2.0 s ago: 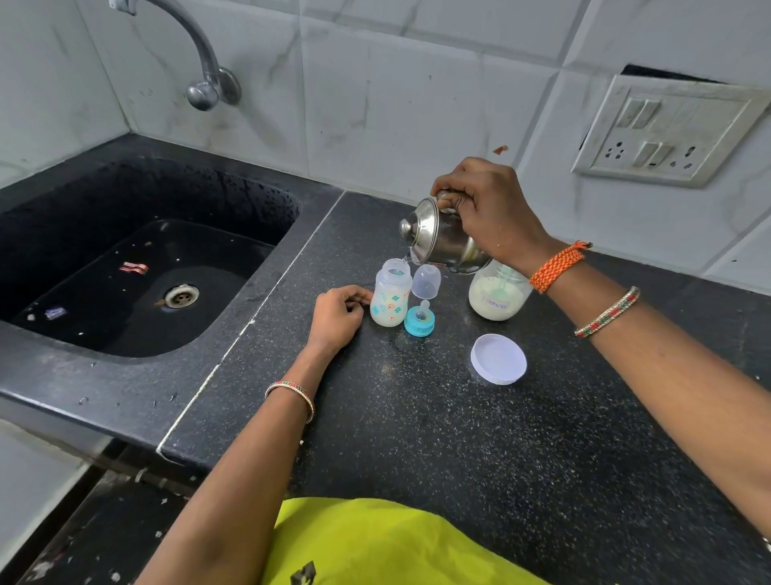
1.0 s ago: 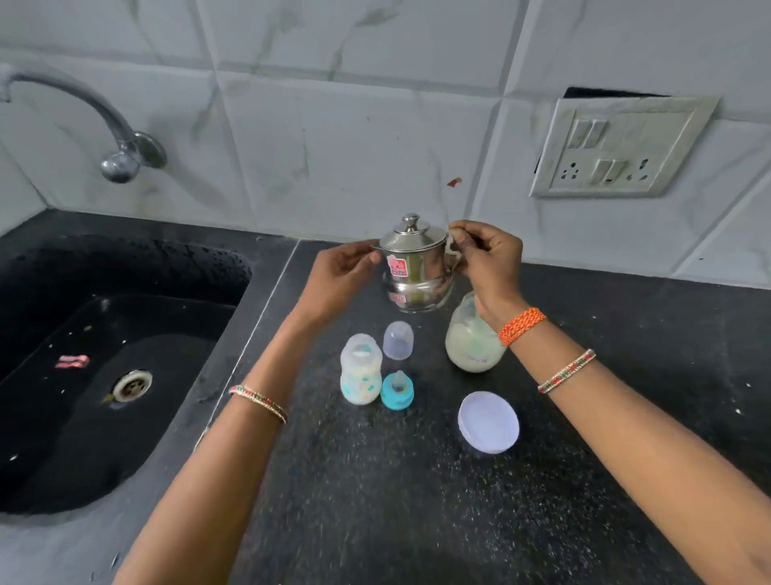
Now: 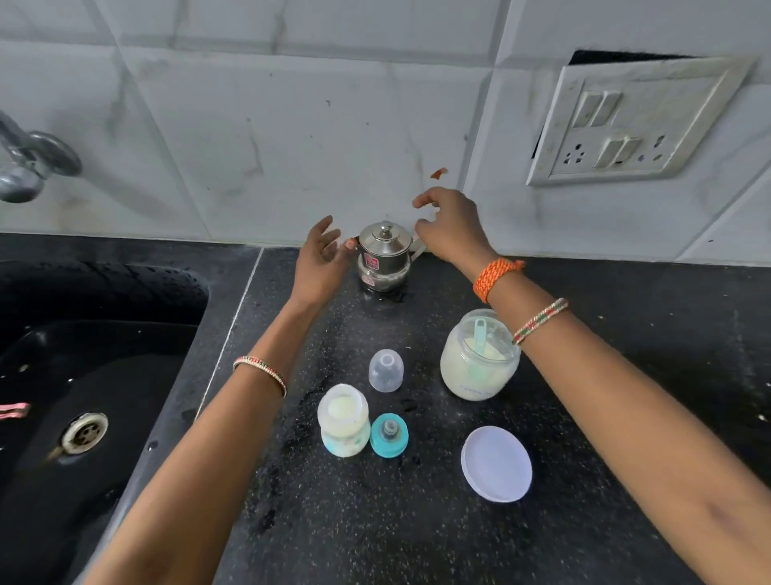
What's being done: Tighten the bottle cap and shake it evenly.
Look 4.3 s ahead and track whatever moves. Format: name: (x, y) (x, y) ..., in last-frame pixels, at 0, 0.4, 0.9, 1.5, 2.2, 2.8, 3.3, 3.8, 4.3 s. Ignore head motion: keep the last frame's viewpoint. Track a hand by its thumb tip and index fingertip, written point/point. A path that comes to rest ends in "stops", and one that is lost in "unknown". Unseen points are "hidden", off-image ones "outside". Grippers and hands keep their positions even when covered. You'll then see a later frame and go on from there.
teal screw ring with nipple: (389, 434) (389, 434) (403, 422) (342, 394) (343, 416) (342, 400) (346, 395) (343, 413) (344, 389)
left hand: (354, 240)/(332, 220) (315, 370)/(319, 337) (360, 459)/(324, 382) (369, 431)/(354, 396) (372, 436)/(353, 401) (370, 434)/(351, 391) (371, 436)/(356, 403) (375, 434)/(355, 402) (374, 432)/(352, 396)
right hand: (423, 221)/(416, 202) (407, 391)/(396, 367) (386, 438)/(408, 422) (334, 421)/(340, 372) (325, 396)/(354, 374) (327, 430)/(343, 379) (347, 426)/(335, 376) (314, 435)/(367, 410) (362, 431)/(359, 388)

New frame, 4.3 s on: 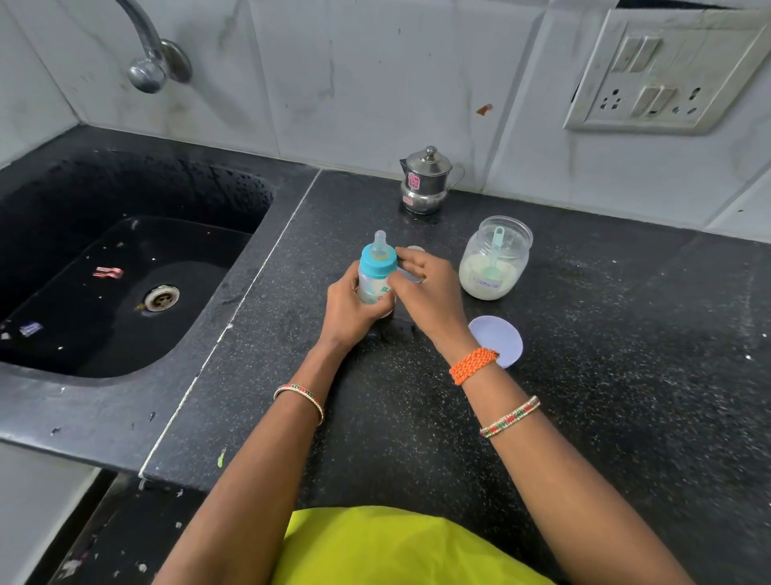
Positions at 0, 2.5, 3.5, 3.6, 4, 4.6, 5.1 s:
patterned baby bottle: (375, 286) (427, 258) (363, 276) (365, 276) (365, 277) (357, 277) (363, 271)
teal screw ring with nipple: (378, 257) (438, 175) (363, 245) stops
clear dome bottle cap: (414, 253) (414, 253) (414, 253) (412, 256) (401, 188) (361, 220) (358, 215)
left hand: (397, 296)/(384, 264) (448, 246)/(475, 249) (388, 275)/(366, 250) (389, 277)/(368, 253) (389, 281)/(366, 252) (383, 286)/(365, 253) (378, 278)/(364, 262)
right hand: (390, 276)/(391, 250) (414, 190)/(369, 215) (420, 254)/(412, 239) (406, 266)/(409, 239) (396, 193)/(424, 185) (353, 242)/(365, 228) (346, 240)/(367, 226)

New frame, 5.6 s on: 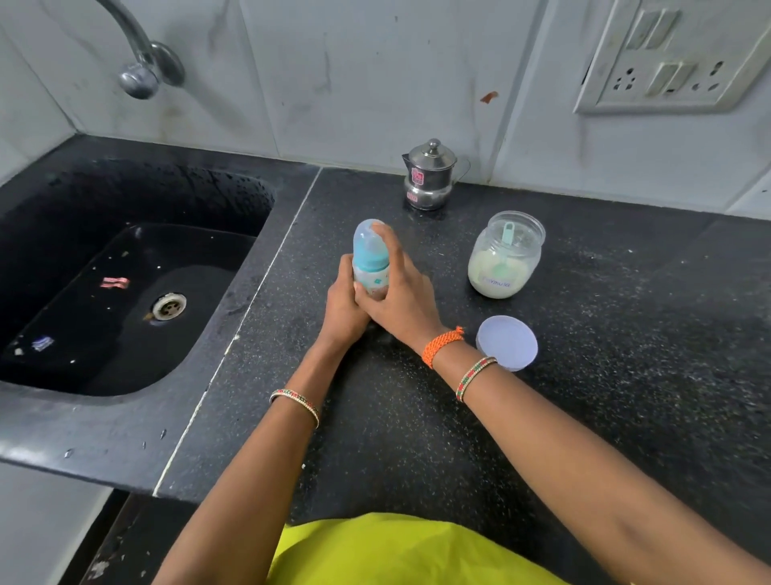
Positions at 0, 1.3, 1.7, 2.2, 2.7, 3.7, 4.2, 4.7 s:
patterned baby bottle: (371, 279) (413, 165) (423, 162) (463, 159) (461, 144) (650, 98) (550, 119) (448, 184)
teal screw ring with nipple: (370, 255) (457, 109) (465, 110) (504, 73) (514, 59) (740, 122) (628, 99) (494, 133)
clear dome bottle cap: (370, 238) (483, 80) (485, 82) (528, 31) (542, 29) outside (664, 92) (517, 109)
left hand: (385, 288)/(371, 266) (372, 158)/(417, 185) (417, 197)/(394, 173) (361, 172)/(364, 151) (363, 157)/(372, 137) (411, 156)/(422, 143) (403, 167)/(414, 151) (394, 156)/(398, 143)
right hand: (357, 285)/(376, 226) (425, 158)/(499, 56) (417, 145)/(509, 56) (472, 124)/(550, 10) (469, 113)/(556, 5) (648, 88)/(744, 102) (574, 98)/(645, 87) (470, 147)/(536, 101)

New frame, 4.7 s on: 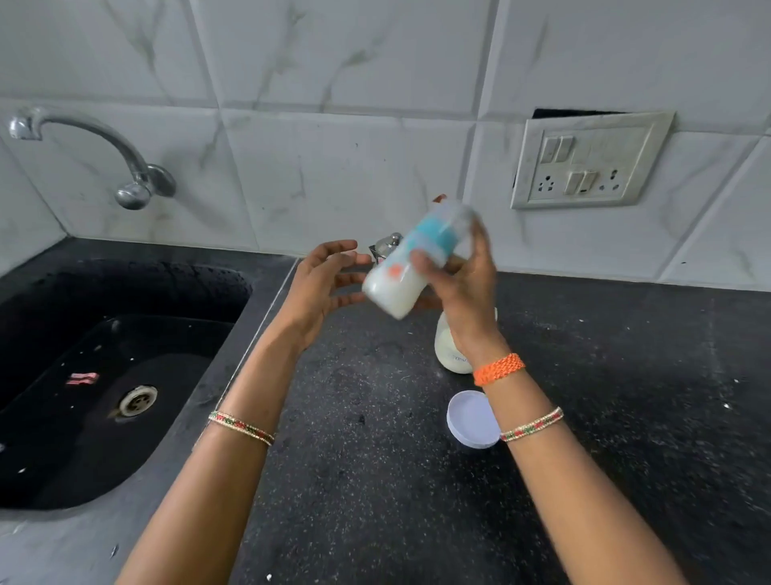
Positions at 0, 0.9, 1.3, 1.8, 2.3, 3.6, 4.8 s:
patterned baby bottle: (401, 277) (417, 287) (447, 238) (430, 259) (408, 264) (399, 264) (388, 290)
teal screw ring with nipple: (435, 236) (441, 244) (501, 205) (477, 220) (459, 227) (405, 222) (428, 244)
clear dome bottle cap: (449, 220) (448, 225) (522, 192) (497, 203) (482, 213) (407, 198) (443, 223)
left hand: (354, 256)/(358, 245) (409, 316)/(396, 277) (365, 272)/(353, 248) (376, 271)/(378, 256) (362, 273)/(366, 259) (391, 279)/(377, 279) (365, 268)/(386, 275)
right hand: (415, 249)/(466, 211) (400, 266)/(442, 237) (463, 211)/(458, 206) (424, 259)/(437, 234) (403, 268)/(415, 241) (380, 268)/(457, 188) (392, 272)/(411, 242)

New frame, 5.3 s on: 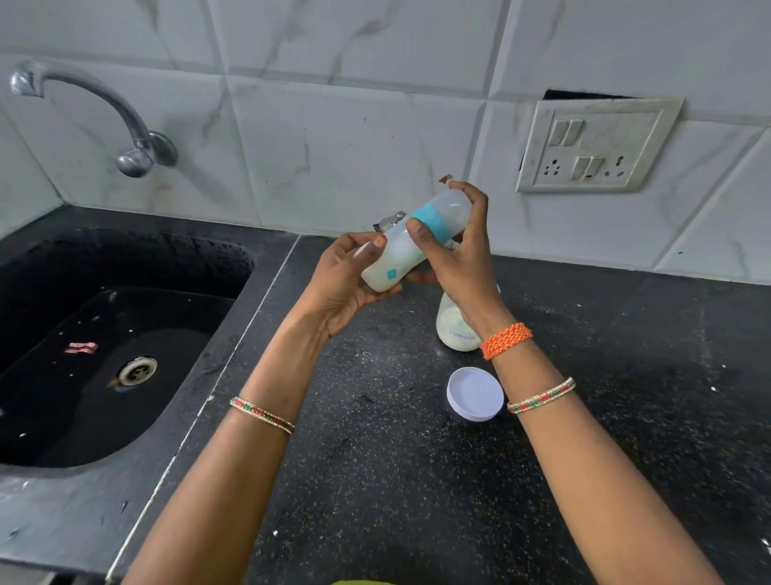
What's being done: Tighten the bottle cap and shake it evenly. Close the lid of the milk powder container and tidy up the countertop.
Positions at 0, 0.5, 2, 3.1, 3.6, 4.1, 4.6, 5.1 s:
patterned baby bottle: (394, 257) (483, 205) (368, 325) stops
teal screw ring with nipple: (430, 223) (537, 222) (371, 301) stops
clear dome bottle cap: (449, 210) (554, 229) (372, 284) stops
clear milk powder jar: (458, 320) (458, 320) (458, 320) (492, 308) (488, 298) (479, 306) (477, 308) (477, 314)
lavender jar lid: (475, 393) (475, 393) (475, 393) (537, 310) (484, 277) (482, 282) (478, 284) (472, 288)
left hand: (383, 239)/(382, 243) (358, 194)/(390, 196) (331, 327)/(339, 310) (475, 331)/(431, 285) (491, 319)/(456, 279) stops
right hand: (410, 224)/(452, 186) (508, 198)/(531, 208) (360, 335)/(370, 305) (516, 334)/(534, 251) (485, 308)/(453, 270) (446, 274)/(497, 282) (459, 285)/(476, 249) (460, 308)/(460, 274)

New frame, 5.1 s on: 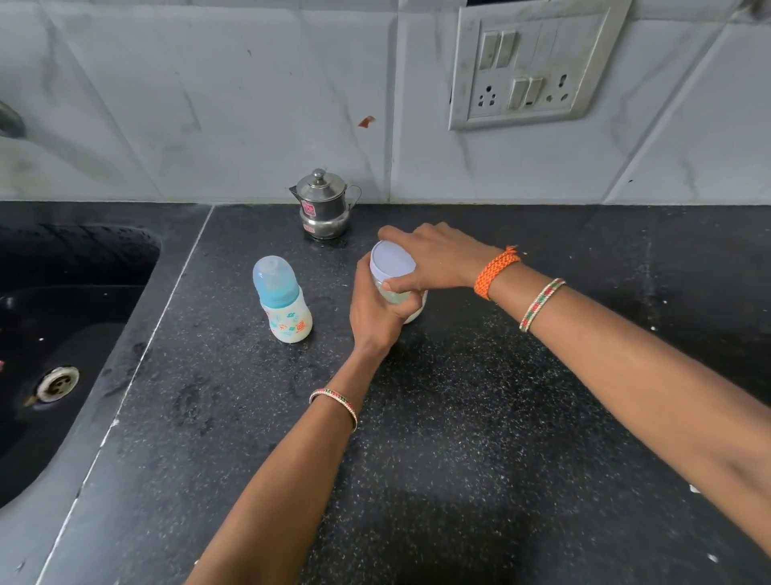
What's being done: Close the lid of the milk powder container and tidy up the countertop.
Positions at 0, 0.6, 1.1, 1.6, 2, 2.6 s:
patterned baby bottle: (287, 316) (287, 316) (287, 316) (287, 316) (285, 320) (356, 290)
teal screw ring with nipple: (278, 291) (278, 291) (278, 291) (278, 292) (278, 292) (356, 263)
clear dome bottle cap: (273, 274) (273, 274) (273, 274) (273, 274) (274, 275) (355, 246)
clear milk powder jar: (400, 292) (406, 289) (399, 200) (393, 206) stops
lavender jar lid: (394, 262) (398, 254) (397, 167) (391, 176) stops
left hand: (422, 291)/(385, 251) (429, 285)/(381, 247) (347, 223)/(345, 214) (337, 182)/(341, 161) (214, 278)/(217, 247) (292, 289)/(301, 275)
right hand: (386, 284)/(385, 242) (387, 275)/(391, 239) (392, 189)/(387, 151) (388, 186)/(398, 145) (291, 338)/(307, 277) (348, 308)/(361, 277)

